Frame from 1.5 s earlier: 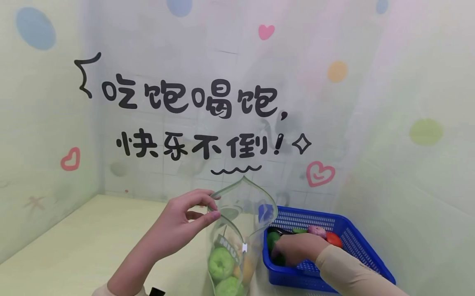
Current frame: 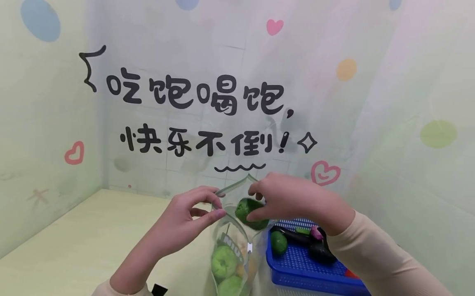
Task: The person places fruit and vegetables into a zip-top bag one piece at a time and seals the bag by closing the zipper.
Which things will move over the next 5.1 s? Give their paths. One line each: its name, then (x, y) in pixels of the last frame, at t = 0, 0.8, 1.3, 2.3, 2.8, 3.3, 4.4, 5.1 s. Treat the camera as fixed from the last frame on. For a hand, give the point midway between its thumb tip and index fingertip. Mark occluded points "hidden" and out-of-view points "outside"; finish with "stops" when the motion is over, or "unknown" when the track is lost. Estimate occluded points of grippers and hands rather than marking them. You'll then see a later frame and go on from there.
green avocado: (252, 213) (251, 272) stops
green avocado: (278, 242) (278, 242) (278, 242) (276, 243) (278, 246) (292, 197) (234, 239) (234, 239)
right hand: (244, 213) (267, 176) unknown

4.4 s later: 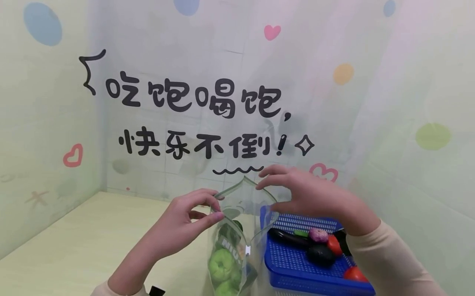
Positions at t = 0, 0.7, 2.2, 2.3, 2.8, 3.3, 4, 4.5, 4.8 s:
purple onion: (318, 235) (318, 235) (305, 219) (299, 218) (296, 189) (256, 215) (255, 246) stops
left hand: (215, 216) (214, 217) (214, 217) (214, 218) (214, 218) (217, 220) (214, 211) (215, 219) (209, 205)
right hand: (258, 200) (292, 204) (292, 222) (287, 218) (292, 188) (251, 214) (260, 209) (255, 221) (263, 211)

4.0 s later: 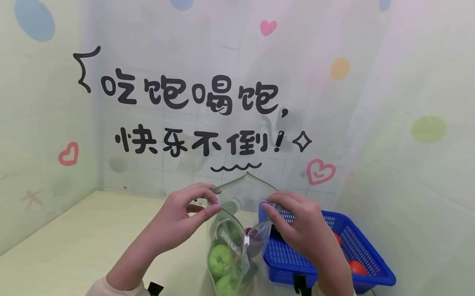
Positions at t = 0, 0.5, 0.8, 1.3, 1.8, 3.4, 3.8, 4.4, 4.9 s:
pair of green chili peppers: (302, 230) (302, 230) (302, 230) (302, 230) (302, 230) (298, 226) (298, 222) (298, 194) (289, 195)
left hand: (211, 207) (213, 215) (207, 201) (211, 206) (212, 212) (212, 215) (211, 215) (210, 215) (213, 218)
right hand: (258, 205) (253, 217) (261, 207) (268, 206) (278, 181) (292, 235) (287, 221) (300, 192) (303, 194)

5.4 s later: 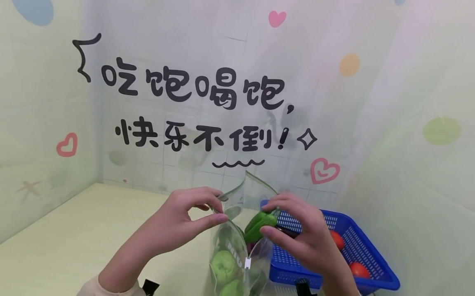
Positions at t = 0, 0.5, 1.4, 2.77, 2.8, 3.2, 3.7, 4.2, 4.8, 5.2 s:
clear zip-top bag: (240, 237) (241, 237) (245, 237) (246, 238) (246, 238) (250, 241) stops
pair of green chili peppers: (261, 225) (255, 228) (261, 271) stops
dark avocado: (327, 256) (327, 256) (327, 256) (327, 256) (327, 256) (327, 256) (327, 256) (328, 256) (328, 229) (317, 174)
left hand: (218, 218) (216, 219) (214, 215) (208, 206) (209, 208) (215, 218) (214, 221) (214, 223) stops
right hand: (255, 218) (250, 219) (264, 206) (285, 204) (286, 204) (300, 187) (310, 233) (313, 255) (314, 230) (298, 172)

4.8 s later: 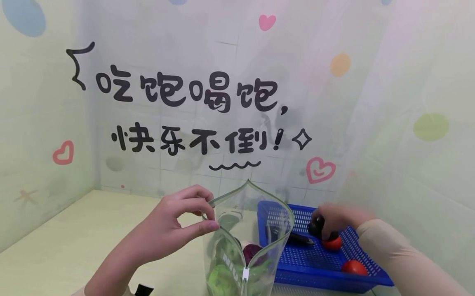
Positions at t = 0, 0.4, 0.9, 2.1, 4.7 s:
clear zip-top bag: (245, 243) (244, 243) (243, 244) (239, 226) (237, 227)
dark avocado: (321, 228) (304, 174) (256, 225) (223, 246) (223, 246)
left hand: (210, 227) (208, 229) (208, 231) (212, 198) (208, 202)
right hand: (311, 230) (291, 173) (239, 217) (253, 166) (330, 262)

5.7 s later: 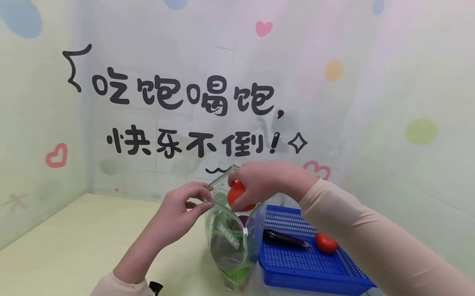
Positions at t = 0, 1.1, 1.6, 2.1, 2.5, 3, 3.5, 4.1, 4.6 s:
red tomato: (241, 196) (240, 252) stops
red tomato: (326, 242) (326, 242) (326, 242) (325, 242) (325, 248) (306, 212) (272, 163) (236, 198) (244, 215)
right hand: (226, 198) (286, 202) unknown

